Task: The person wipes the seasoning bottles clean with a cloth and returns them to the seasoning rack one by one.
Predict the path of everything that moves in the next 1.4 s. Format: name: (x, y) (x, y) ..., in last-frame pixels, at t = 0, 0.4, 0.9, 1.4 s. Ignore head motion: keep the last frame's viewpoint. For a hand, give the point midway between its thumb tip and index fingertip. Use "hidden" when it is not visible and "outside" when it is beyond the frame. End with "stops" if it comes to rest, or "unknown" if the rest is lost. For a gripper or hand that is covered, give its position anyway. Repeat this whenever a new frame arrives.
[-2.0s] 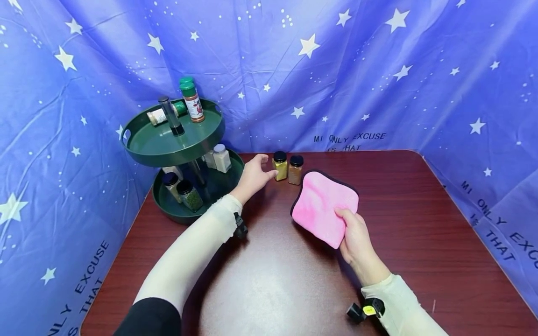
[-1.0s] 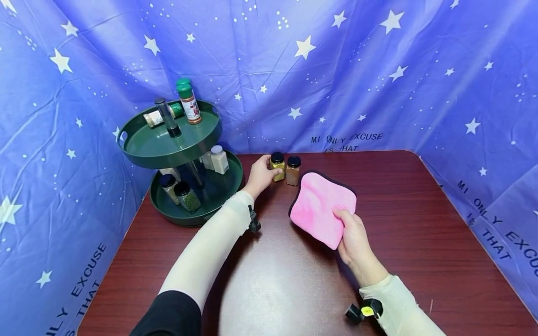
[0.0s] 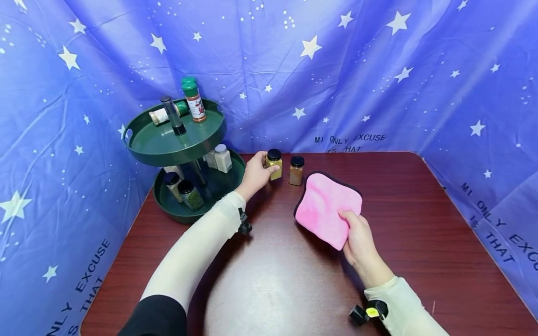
yellow spice jar with black lid: (274, 165) (277, 172) (280, 197) (282, 215)
left hand: (281, 161) (283, 168) (287, 195) (289, 213)

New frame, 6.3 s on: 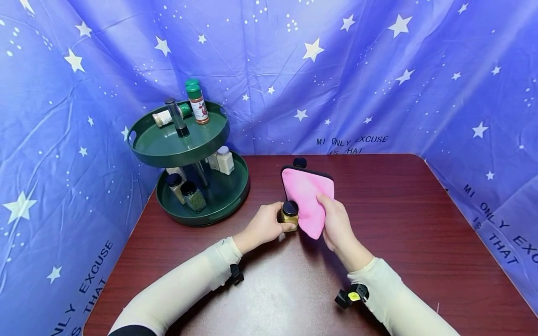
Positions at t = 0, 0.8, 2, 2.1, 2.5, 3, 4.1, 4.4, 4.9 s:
pink cloth with black trim: (308, 199) (308, 203) (311, 201) (308, 205) (311, 201) (320, 201) (312, 201) (305, 208) (310, 199)
right hand: (320, 197) (322, 201) (326, 201) (323, 206) (327, 199) (337, 195) (327, 198) (316, 207) (324, 197)

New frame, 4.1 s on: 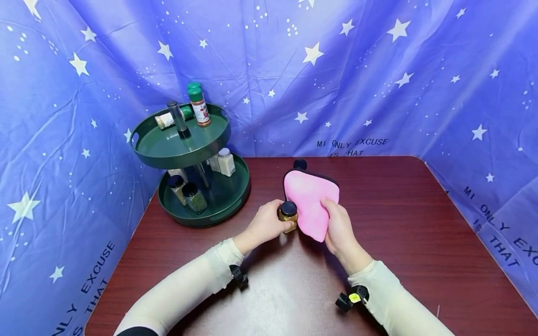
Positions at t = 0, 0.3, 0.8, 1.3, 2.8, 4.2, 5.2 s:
right hand: (327, 200) (316, 209) (324, 198) (318, 207) (323, 203) (335, 195) (321, 201)

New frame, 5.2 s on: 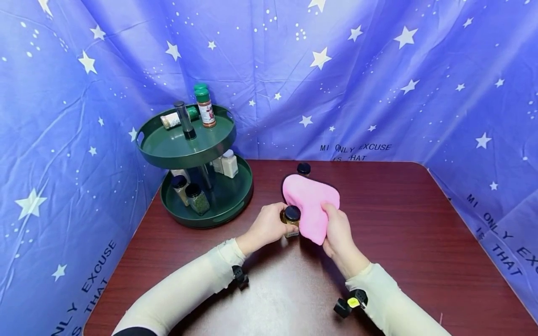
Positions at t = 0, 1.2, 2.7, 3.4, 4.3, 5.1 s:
pink cloth with black trim: (313, 205) (309, 213) (324, 204) (315, 204) (312, 209) (310, 215)
right hand: (326, 205) (321, 213) (342, 201) (331, 203) (324, 212) (323, 218)

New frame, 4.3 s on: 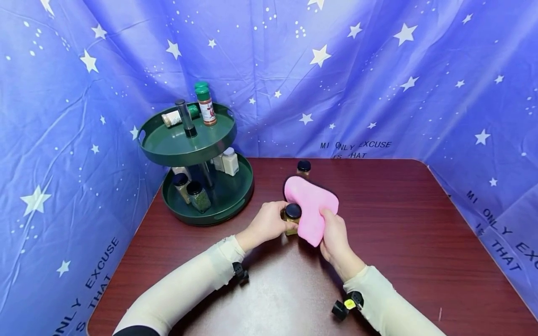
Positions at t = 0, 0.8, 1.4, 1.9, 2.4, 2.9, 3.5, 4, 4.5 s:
yellow spice jar with black lid: (293, 218) (292, 219) (293, 219) (289, 217) (288, 204) (293, 203) (284, 203) (290, 202) (285, 202)
pink cloth with black trim: (312, 206) (310, 212) (317, 209) (324, 206) (314, 210) (305, 216) (314, 210) (309, 212) (318, 209)
left hand: (303, 222) (303, 222) (303, 224) (298, 219) (297, 205) (303, 206) (295, 204) (301, 204) (297, 203)
right hand: (325, 209) (323, 215) (332, 210) (337, 206) (327, 209) (317, 211) (327, 208) (325, 207) (333, 208)

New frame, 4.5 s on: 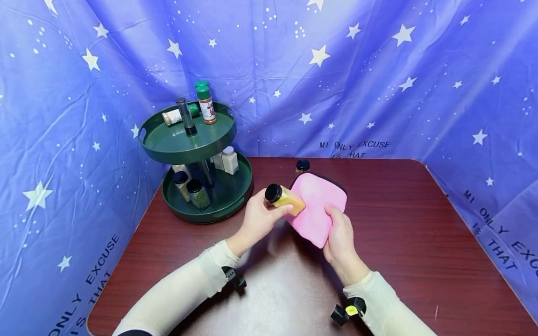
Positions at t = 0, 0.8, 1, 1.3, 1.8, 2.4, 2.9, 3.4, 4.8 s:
yellow spice jar with black lid: (284, 200) (286, 198) (286, 199) (283, 203) (272, 199) (243, 185) (224, 186) (220, 190) (208, 195)
pink cloth with black trim: (317, 207) (304, 213) (304, 215) (310, 215) (320, 207) (329, 204) (331, 205) (333, 206) (342, 206)
left hand: (296, 201) (297, 200) (296, 201) (294, 205) (283, 201) (251, 187) (233, 186) (228, 190) (216, 198)
right hand: (331, 206) (321, 207) (324, 209) (332, 207) (342, 201) (349, 199) (350, 200) (352, 200) (361, 201)

